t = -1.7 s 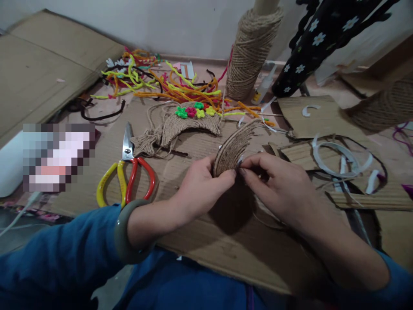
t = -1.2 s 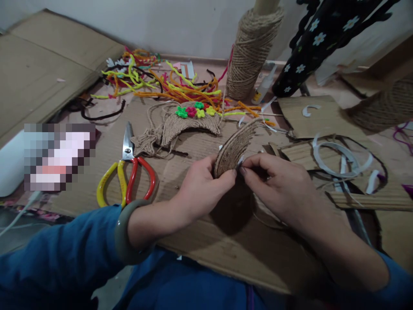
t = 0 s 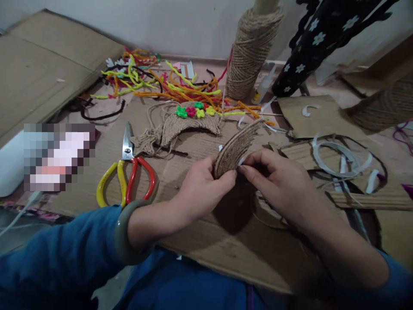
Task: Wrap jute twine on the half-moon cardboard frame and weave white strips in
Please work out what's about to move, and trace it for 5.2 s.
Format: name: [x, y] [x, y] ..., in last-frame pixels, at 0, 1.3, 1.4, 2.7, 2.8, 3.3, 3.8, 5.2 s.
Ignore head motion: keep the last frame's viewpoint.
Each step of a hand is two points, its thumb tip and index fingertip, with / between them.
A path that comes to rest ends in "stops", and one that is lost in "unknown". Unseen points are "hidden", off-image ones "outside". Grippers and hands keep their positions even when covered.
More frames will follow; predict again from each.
jute-wrapped half-moon cardboard frame: [230, 155] [229, 157] [229, 158] [235, 166] [235, 175] [238, 181] [236, 185] [236, 187]
white strip: [241, 160] [240, 164] [241, 164] [246, 178] [246, 186] [249, 190] [245, 193] [243, 195]
left hand: [235, 172]/[236, 172] [235, 173]/[235, 175] [236, 173]/[236, 175] [248, 179]/[243, 178] [250, 178]/[243, 176] [257, 176]/[253, 178] [255, 181]/[248, 181] [246, 184]/[241, 184]

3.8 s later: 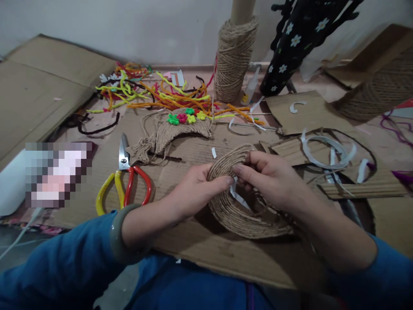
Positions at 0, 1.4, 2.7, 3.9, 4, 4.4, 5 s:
jute-wrapped half-moon cardboard frame: [227, 186] [227, 187] [226, 166] [219, 163] stops
white strip: [236, 193] [234, 194] [232, 167] [228, 165] stops
left hand: [242, 180]/[238, 181] [236, 183]/[232, 185] [237, 181]/[236, 173] [233, 178]/[229, 170] [235, 178]/[231, 170] [234, 181]/[235, 171] [237, 178]/[236, 172]
right hand: [230, 168]/[238, 176] [230, 167]/[237, 171] [234, 166]/[240, 177] [235, 179]/[238, 184] [236, 178]/[238, 183] [239, 173]/[244, 181] [237, 176]/[241, 184]

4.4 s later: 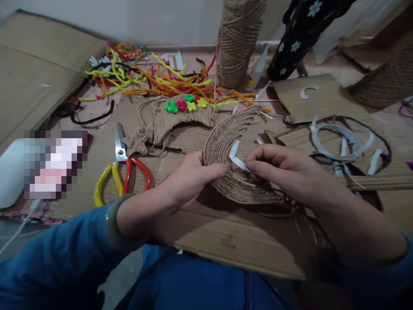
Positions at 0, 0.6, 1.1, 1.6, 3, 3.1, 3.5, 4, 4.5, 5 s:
white strip: [234, 156] [233, 156] [234, 156] [234, 157] [234, 160] [235, 161] [235, 160] [234, 160] [236, 160] [240, 165]
left hand: [238, 173]/[239, 162] [241, 170]/[240, 163] [238, 173]/[240, 164] [239, 172]/[239, 165] [231, 175]/[233, 169] [231, 175]/[232, 172] [234, 173]/[238, 167] [232, 173]/[232, 171] [238, 175]/[241, 165] [236, 182]/[244, 174]
right hand: [243, 164]/[248, 173] [240, 168]/[245, 176] [240, 167]/[246, 177] [240, 168]/[244, 178] [241, 169]/[243, 178] [241, 170]/[244, 179] [240, 168]/[243, 175] [241, 170]/[244, 178] [238, 168]/[243, 171] [236, 174]/[244, 178]

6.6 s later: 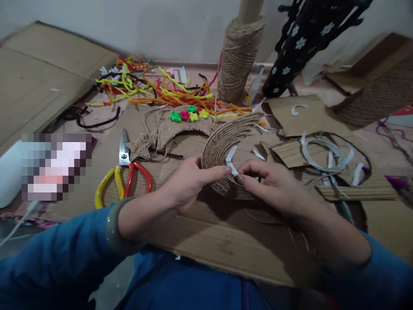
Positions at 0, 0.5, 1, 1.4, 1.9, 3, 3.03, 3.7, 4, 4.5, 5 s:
jute-wrapped half-moon cardboard frame: [221, 152] [218, 157] [219, 160] [226, 170] [230, 157] [222, 144] [223, 143] [227, 147] [227, 150] [227, 152] [228, 153]
white strip: [230, 161] [227, 162] [229, 165] [237, 181] [242, 170] [233, 150] [233, 150] [241, 154] [240, 156] stops
left hand: [237, 173]/[233, 165] [235, 179]/[230, 169] [235, 181]/[232, 172] [244, 193]/[243, 180] [248, 190]/[249, 175] [238, 176]/[236, 165] [238, 177]/[237, 166] [244, 181]/[242, 174] [240, 181]/[239, 178] [234, 182]/[241, 178] [232, 181]/[239, 179]
right hand: [236, 176]/[238, 184] [235, 178]/[237, 187] [233, 180]/[238, 190] [234, 173]/[239, 177] [240, 157]/[248, 166] [235, 182]/[236, 188] [236, 181]/[237, 188] [242, 175]/[242, 181] [248, 170]/[245, 177] [238, 172]/[238, 179] [239, 172]/[240, 182]

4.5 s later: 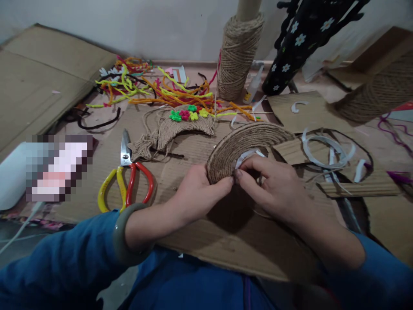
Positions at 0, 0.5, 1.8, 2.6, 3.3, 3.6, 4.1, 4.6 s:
left hand: [235, 181]/[241, 177] [232, 181]/[239, 178] [233, 178]/[239, 179] [231, 179]/[235, 180] [239, 178]/[242, 167] [242, 183]/[246, 175] stops
right hand: [238, 172]/[239, 178] [239, 172]/[241, 181] [239, 170]/[240, 182] [240, 168]/[244, 183] [240, 170]/[236, 175] [241, 162]/[239, 168] [235, 156]/[239, 166] [233, 160]/[239, 166]

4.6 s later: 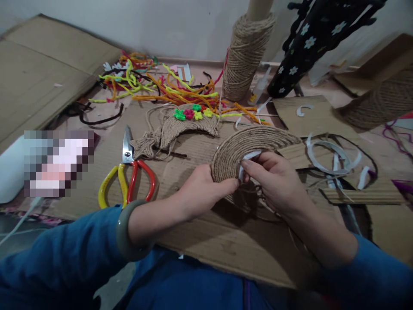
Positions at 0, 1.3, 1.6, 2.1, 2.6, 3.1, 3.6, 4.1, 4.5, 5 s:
jute-wrapped half-moon cardboard frame: [231, 155] [231, 153] [230, 153] [230, 151] [229, 150] [228, 149] [226, 146] stops
white strip: [245, 159] [244, 157] [244, 156] [243, 155] [242, 155] [242, 154] stops
left hand: [245, 185]/[250, 177] [233, 179]/[238, 180] [233, 179]/[236, 182] [234, 178]/[242, 177] [232, 177]/[240, 177] [234, 175]/[236, 178] [235, 172]/[236, 174] [239, 174]/[239, 166] [238, 179]/[239, 173] [242, 179]/[242, 170]
right hand: [238, 162]/[243, 169] [241, 168]/[244, 181] [242, 167]/[246, 182] [240, 169]/[239, 178] [238, 169]/[238, 177] [242, 168]/[238, 178] [239, 171]/[235, 176] [241, 173]/[239, 177] [241, 174]/[243, 181] [241, 173]/[244, 181]

